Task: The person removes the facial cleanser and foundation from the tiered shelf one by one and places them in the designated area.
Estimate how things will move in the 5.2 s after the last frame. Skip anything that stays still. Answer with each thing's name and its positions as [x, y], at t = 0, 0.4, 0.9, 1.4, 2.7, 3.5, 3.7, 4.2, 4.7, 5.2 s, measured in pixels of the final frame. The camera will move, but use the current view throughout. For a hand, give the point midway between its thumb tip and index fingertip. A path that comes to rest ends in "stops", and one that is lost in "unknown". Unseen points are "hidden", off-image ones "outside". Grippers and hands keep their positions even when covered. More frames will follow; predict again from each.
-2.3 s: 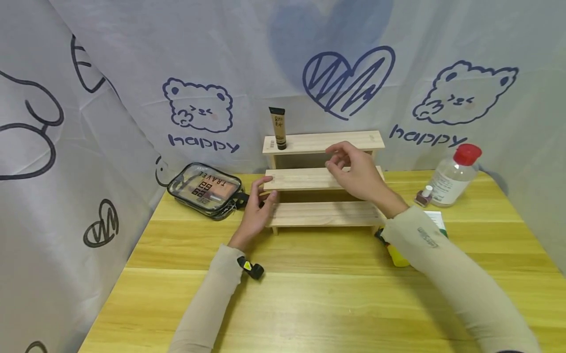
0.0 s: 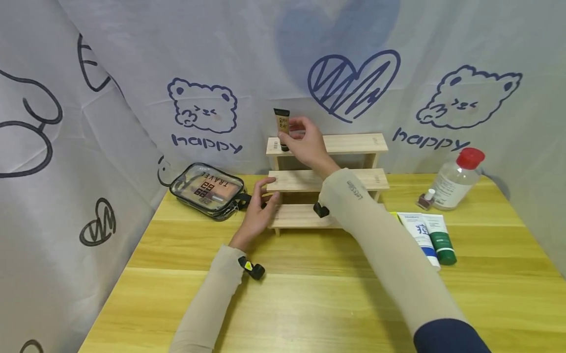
beige foundation tube with black cap: [283, 129] [283, 130] [284, 130] [295, 135] [332, 152] [364, 171] [368, 178] [381, 200] [393, 218] [403, 234]
right hand: [282, 130] [280, 130] [280, 131] [289, 136] [325, 154] [356, 173] [360, 181] [371, 199] [384, 217] [392, 231]

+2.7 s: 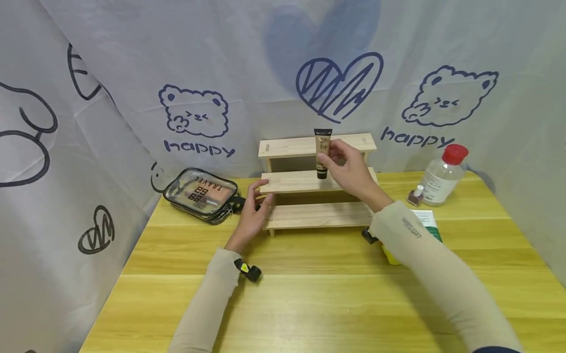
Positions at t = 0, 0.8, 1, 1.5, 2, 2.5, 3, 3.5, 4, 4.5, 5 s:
beige foundation tube with black cap: [322, 153] [353, 171] [357, 177] [371, 197] [382, 214] [392, 229] [402, 252] [406, 276] [408, 288] [406, 293] [410, 293]
right hand: [315, 155] [346, 173] [350, 180] [361, 197] [374, 214] [382, 227] [392, 246] [393, 265] [396, 279] [395, 278] [398, 273]

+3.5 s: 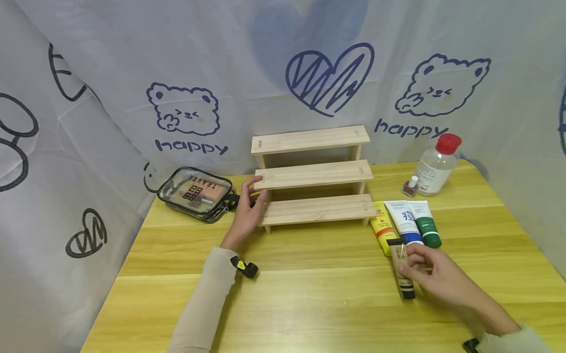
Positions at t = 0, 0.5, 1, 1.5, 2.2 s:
beige foundation tube with black cap: [402, 269] [403, 280] [402, 285] stops
right hand: [389, 258] [392, 271] [391, 270] [394, 266] [388, 260]

